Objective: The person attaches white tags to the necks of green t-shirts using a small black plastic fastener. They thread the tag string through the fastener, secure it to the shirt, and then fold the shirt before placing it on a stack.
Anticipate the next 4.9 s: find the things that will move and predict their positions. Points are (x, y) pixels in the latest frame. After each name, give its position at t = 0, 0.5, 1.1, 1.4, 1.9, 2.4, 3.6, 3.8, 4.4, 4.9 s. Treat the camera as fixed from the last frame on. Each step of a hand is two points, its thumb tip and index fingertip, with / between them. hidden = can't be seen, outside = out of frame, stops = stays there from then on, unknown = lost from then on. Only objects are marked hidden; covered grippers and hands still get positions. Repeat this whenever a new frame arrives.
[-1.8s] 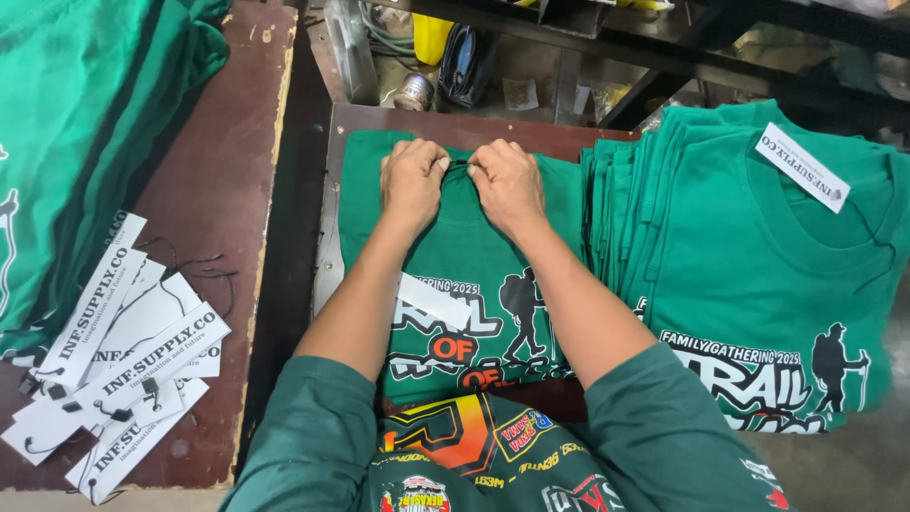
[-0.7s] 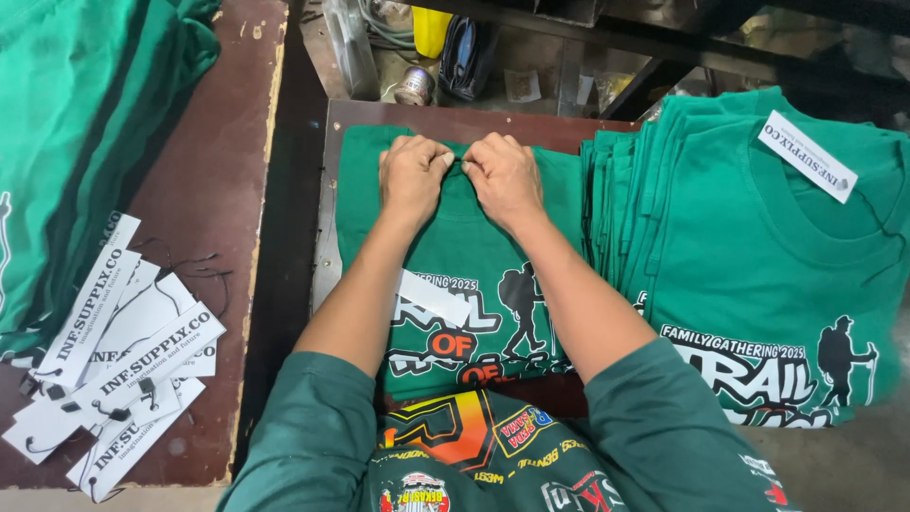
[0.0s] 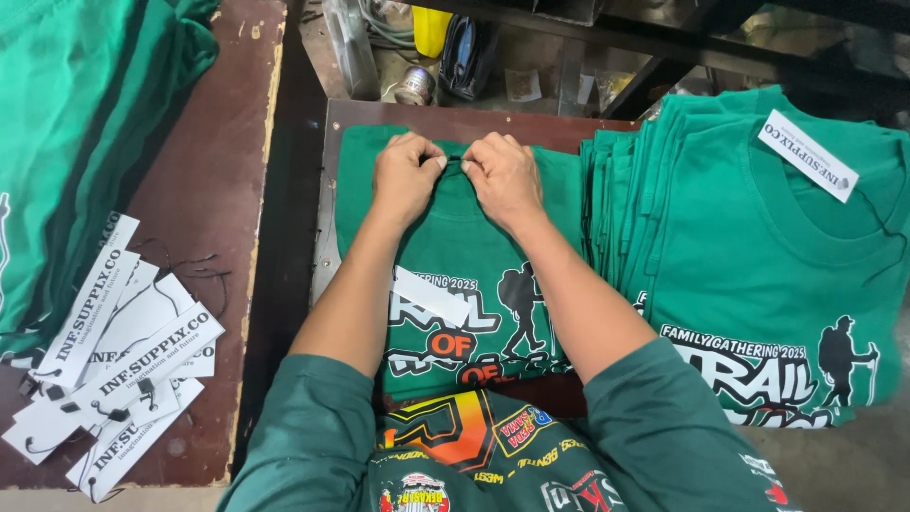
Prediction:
white hang tag with black string: (431, 296) (431, 295) (433, 288) (437, 260) (446, 197) (445, 205) stops
left hand: (441, 159)/(439, 160) (445, 156)/(442, 161) (444, 143)/(448, 144) (449, 152)/(450, 145) (443, 149)/(434, 134) (537, 352)/(545, 309) (502, 304)/(511, 288) (498, 250)/(494, 259) (548, 272)/(554, 254) (521, 375)/(525, 318)
right hand: (464, 163)/(470, 164) (465, 163)/(468, 161) (482, 151)/(487, 153) (541, 148)/(552, 154) (614, 186)/(608, 205) (592, 238)/(589, 239) (554, 284)/(560, 248) (554, 290)/(545, 259) (558, 265)/(547, 254) (544, 266)/(544, 250)

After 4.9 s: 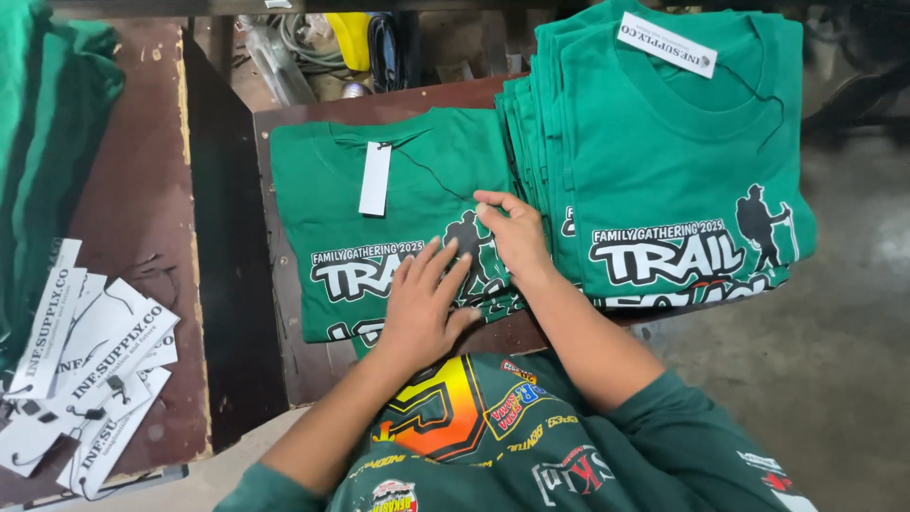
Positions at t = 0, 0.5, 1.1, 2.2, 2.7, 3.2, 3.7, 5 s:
green printed t-shirt: (398, 228) (394, 235) (380, 237) (404, 229) (400, 226) (397, 232) (401, 239) outside
white hang tag with black string: (375, 178) (375, 178) (375, 178) (375, 178) (375, 178) (375, 178) (375, 178) (730, 9)
left hand: (480, 309)/(468, 255) (369, 335)/(376, 302) (326, 338)/(337, 319) (391, 132)/(390, 126) (383, 122)/(375, 119) (441, 233)/(413, 186) (395, 339)/(389, 299) (837, 214)/(824, 191)

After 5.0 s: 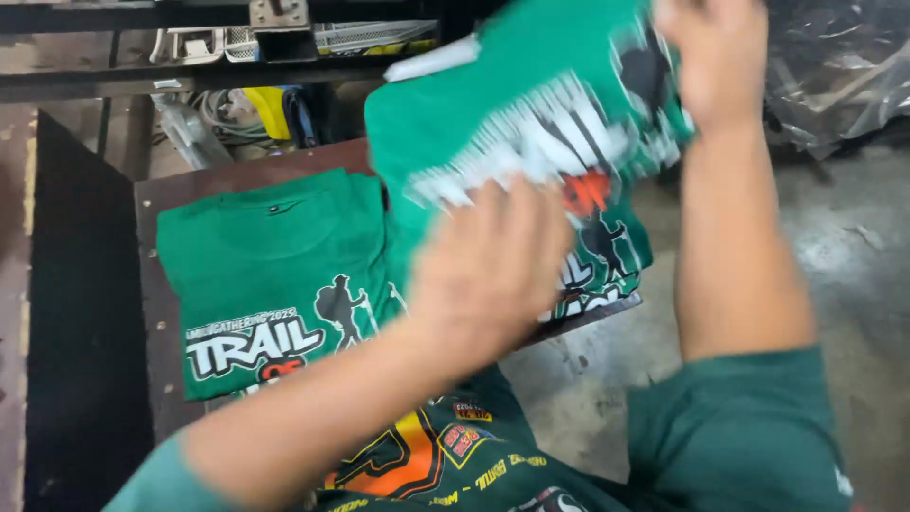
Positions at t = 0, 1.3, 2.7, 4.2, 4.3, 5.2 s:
green printed t-shirt: (533, 121) (502, 187) stops
white hang tag with black string: (432, 60) (485, 126) stops
left hand: (542, 212)/(533, 194) (536, 235)/(507, 169) (509, 131)/(464, 70) outside outside outside

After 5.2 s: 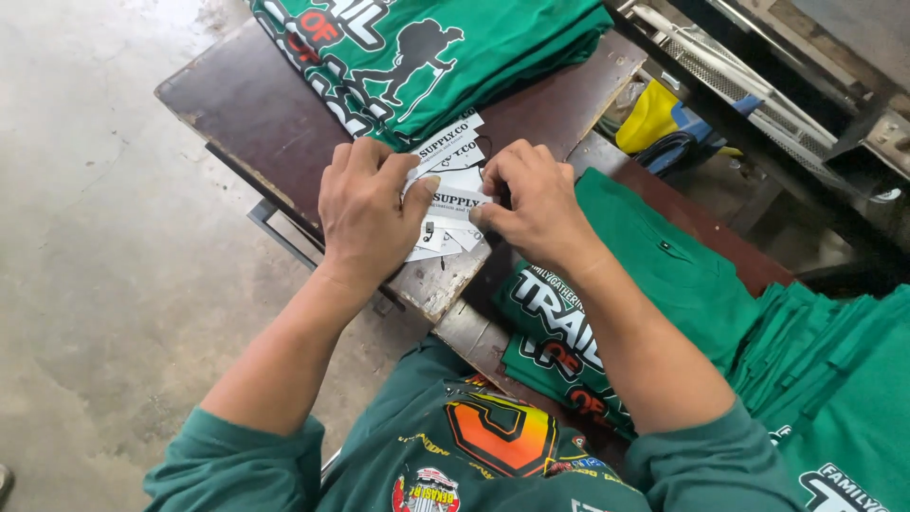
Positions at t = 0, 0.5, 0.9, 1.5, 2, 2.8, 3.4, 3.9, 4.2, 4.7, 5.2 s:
green printed t-shirt: (633, 292) (633, 292) (633, 292) (633, 292) (633, 292) (633, 292) (633, 292) (633, 292) (633, 292) (623, 301) (616, 316)
white hang tag with black string: (449, 203) (556, 202) (768, 323) (641, 302) (613, 253) (607, 257) (602, 257) (599, 252) (590, 250) (585, 250) (575, 259)
left hand: (431, 179)/(413, 168) (548, 191)/(553, 162) (743, 281)/(742, 284) (617, 274)/(613, 277) (569, 245)/(563, 244) (636, 353)/(654, 318) (633, 352)/(651, 327) (658, 277)/(655, 277) (658, 249)/(654, 248) (653, 253)/(651, 253) (649, 248)/(644, 248)
right hand: (474, 210)/(491, 196) (575, 216)/(589, 217) (739, 314)/(719, 308) (666, 325)/(674, 304) (645, 335)/(641, 329) (655, 347)/(650, 346) (649, 346)/(643, 348) (675, 292)/(674, 284) (694, 250)/(695, 238) (668, 248)/(674, 248) (670, 254)/(677, 258)

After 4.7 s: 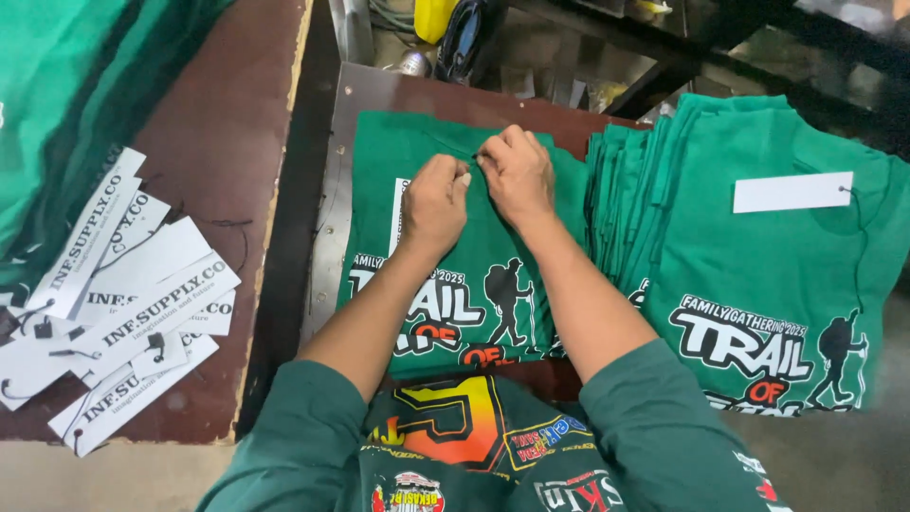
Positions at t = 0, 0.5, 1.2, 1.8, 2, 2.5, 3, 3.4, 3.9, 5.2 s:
white hang tag with black string: (400, 210) (394, 225) (394, 215) (393, 206) (394, 206) (392, 208) (392, 208) (393, 208) (393, 208) (409, 263)
left hand: (465, 176)/(462, 178) (459, 173)/(454, 176) (456, 160)/(457, 163) (461, 155)/(460, 160) (464, 153)/(461, 158) (461, 157)/(457, 166) stops

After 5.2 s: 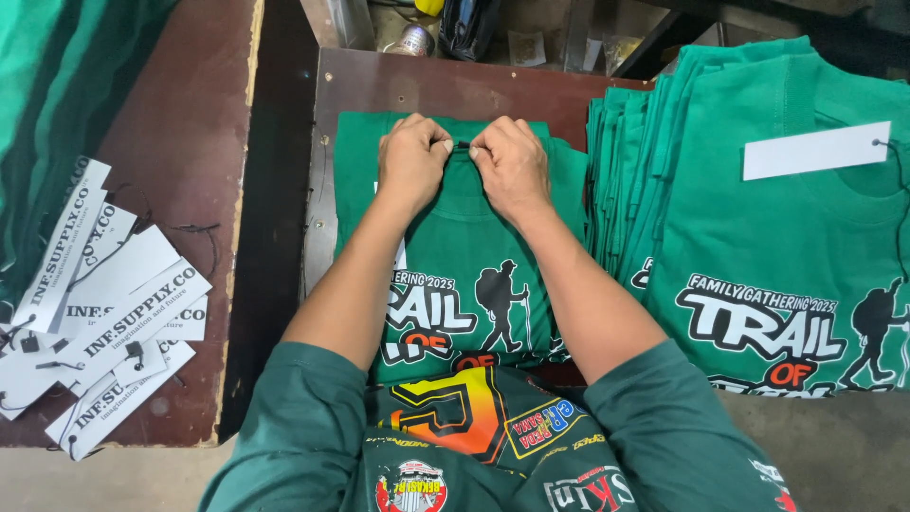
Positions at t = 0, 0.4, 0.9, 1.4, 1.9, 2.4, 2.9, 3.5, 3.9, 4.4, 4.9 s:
white hang tag with black string: (400, 255) (403, 256) (403, 255) (403, 256) (405, 250) (437, 199) (438, 189) (446, 200) stops
left hand: (448, 144)/(446, 146) (451, 141)/(447, 147) (453, 140)/(447, 147) (454, 140)/(448, 149) (454, 133)/(453, 137) (453, 131)/(460, 127) (464, 136)/(460, 130) (461, 128)/(447, 104) (502, 357)/(501, 325) (491, 339)/(493, 329) (499, 342)/(499, 329)
right hand: (473, 150)/(477, 152) (473, 149)/(478, 151) (473, 149)/(478, 153) (472, 154)/(471, 149) (473, 148)/(477, 153) (574, 141)/(579, 142) (636, 194)/(644, 207) (640, 192)/(644, 214) (642, 200)/(634, 208) (577, 312)/(574, 296) (569, 277)/(594, 233)

